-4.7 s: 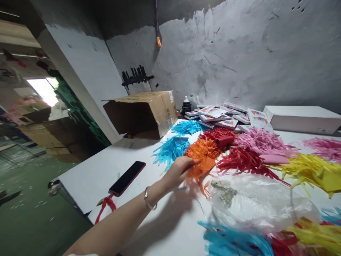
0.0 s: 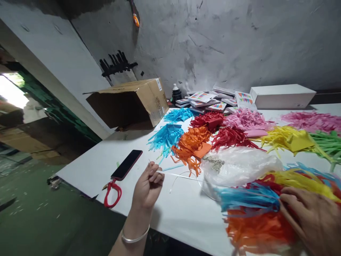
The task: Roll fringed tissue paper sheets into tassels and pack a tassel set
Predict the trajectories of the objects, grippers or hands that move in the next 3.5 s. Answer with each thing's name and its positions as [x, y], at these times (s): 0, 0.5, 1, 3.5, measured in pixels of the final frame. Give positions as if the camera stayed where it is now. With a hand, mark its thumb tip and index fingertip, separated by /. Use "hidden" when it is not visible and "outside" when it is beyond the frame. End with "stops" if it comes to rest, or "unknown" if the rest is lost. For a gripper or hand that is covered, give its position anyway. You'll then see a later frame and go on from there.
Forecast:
multicolored tissue tassel bunch: hidden hidden [323, 203] [305, 195]
white string: [184, 177] [192, 172] [183, 177] [203, 201]
left hand: [155, 164]/[150, 166] [127, 159]/[122, 163] [109, 153]/[103, 158] [171, 166]/[169, 171]

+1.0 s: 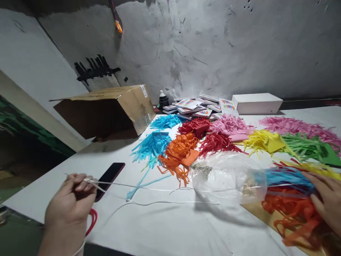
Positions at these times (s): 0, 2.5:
multicolored tissue tassel bunch: [296, 199] [280, 196]
white string: [170, 190] [190, 216]
left hand: [80, 172]/[72, 180] [155, 181]/[153, 186]
right hand: [301, 184]/[294, 171] [241, 210]/[240, 192]

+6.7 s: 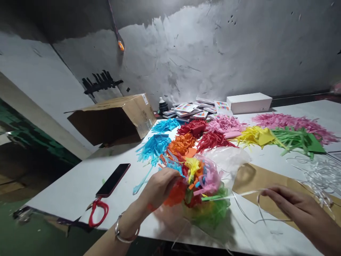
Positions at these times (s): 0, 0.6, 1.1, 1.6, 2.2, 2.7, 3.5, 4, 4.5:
multicolored tissue tassel bunch: [194, 188] [197, 195] [195, 197] [195, 204] [196, 198] [196, 202] [196, 202] [200, 201] [204, 203]
white string: [250, 196] [263, 205] [258, 207] [256, 197] [253, 199] [253, 199] [251, 200] [252, 198] [254, 197]
left hand: [179, 177]/[181, 180] [186, 187]/[188, 193] [183, 189]/[183, 197] [181, 202]/[177, 208] [201, 222]/[207, 223] [210, 234]/[216, 243] [207, 243]/[213, 247] [194, 227]/[205, 222] [207, 229]/[205, 229]
right hand: [270, 197]/[268, 198] [224, 205]/[219, 204] [219, 209]/[213, 206] [226, 203]/[229, 218] [212, 221]/[205, 213] unknown

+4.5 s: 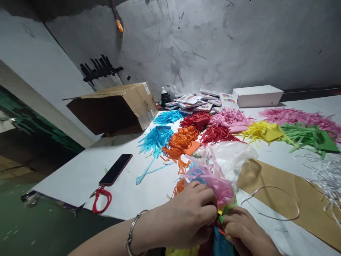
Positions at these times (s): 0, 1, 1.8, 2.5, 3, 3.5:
multicolored tissue tassel bunch: [209, 199] [198, 214] [219, 205] [229, 211] [217, 208] [226, 211]
white string: [264, 196] [249, 185] [263, 197] [263, 197] [260, 195] [259, 194]
left hand: [212, 226]/[211, 226] [206, 186]/[209, 191] [221, 217]/[211, 162] unknown
right hand: [226, 232]/[224, 237] [266, 190]/[265, 177] [213, 211]/[208, 189] [220, 204]/[213, 200] [213, 201]/[206, 190] [216, 199]/[211, 194]

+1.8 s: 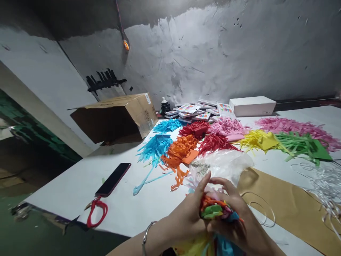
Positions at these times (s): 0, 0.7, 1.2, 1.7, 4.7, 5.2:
multicolored tissue tassel bunch: [216, 215] [226, 221] [215, 218] [223, 222] hidden [210, 209]
white string: [257, 206] [257, 206] [255, 204] [254, 203] [197, 182] [215, 193]
right hand: [210, 221]/[205, 199] [217, 214]/[210, 210] [210, 212]/[203, 200] [213, 209]/[208, 205] [194, 206]/[190, 197] [211, 180]/[210, 186]

